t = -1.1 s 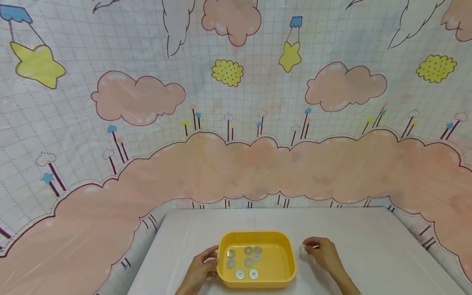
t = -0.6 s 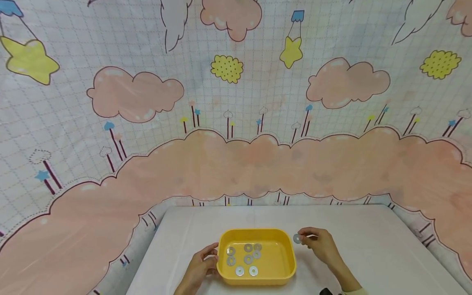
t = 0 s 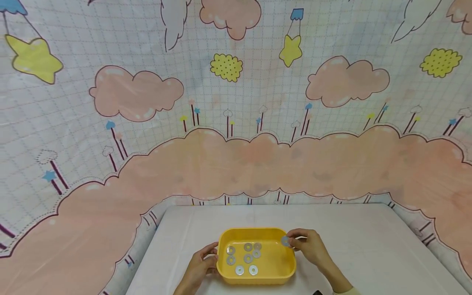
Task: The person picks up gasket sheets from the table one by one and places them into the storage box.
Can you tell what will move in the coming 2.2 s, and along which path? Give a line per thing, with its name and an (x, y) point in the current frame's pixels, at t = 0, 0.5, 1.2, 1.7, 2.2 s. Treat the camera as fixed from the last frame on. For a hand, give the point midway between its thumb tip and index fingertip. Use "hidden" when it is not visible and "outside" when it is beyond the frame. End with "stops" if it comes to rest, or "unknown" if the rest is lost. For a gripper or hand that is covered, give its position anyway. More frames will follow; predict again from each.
small silver round washer gasket: (285, 241) (276, 245) (268, 250) (263, 254) (263, 262)
right hand: (282, 238) (273, 242) (265, 247) (261, 251) (261, 252)

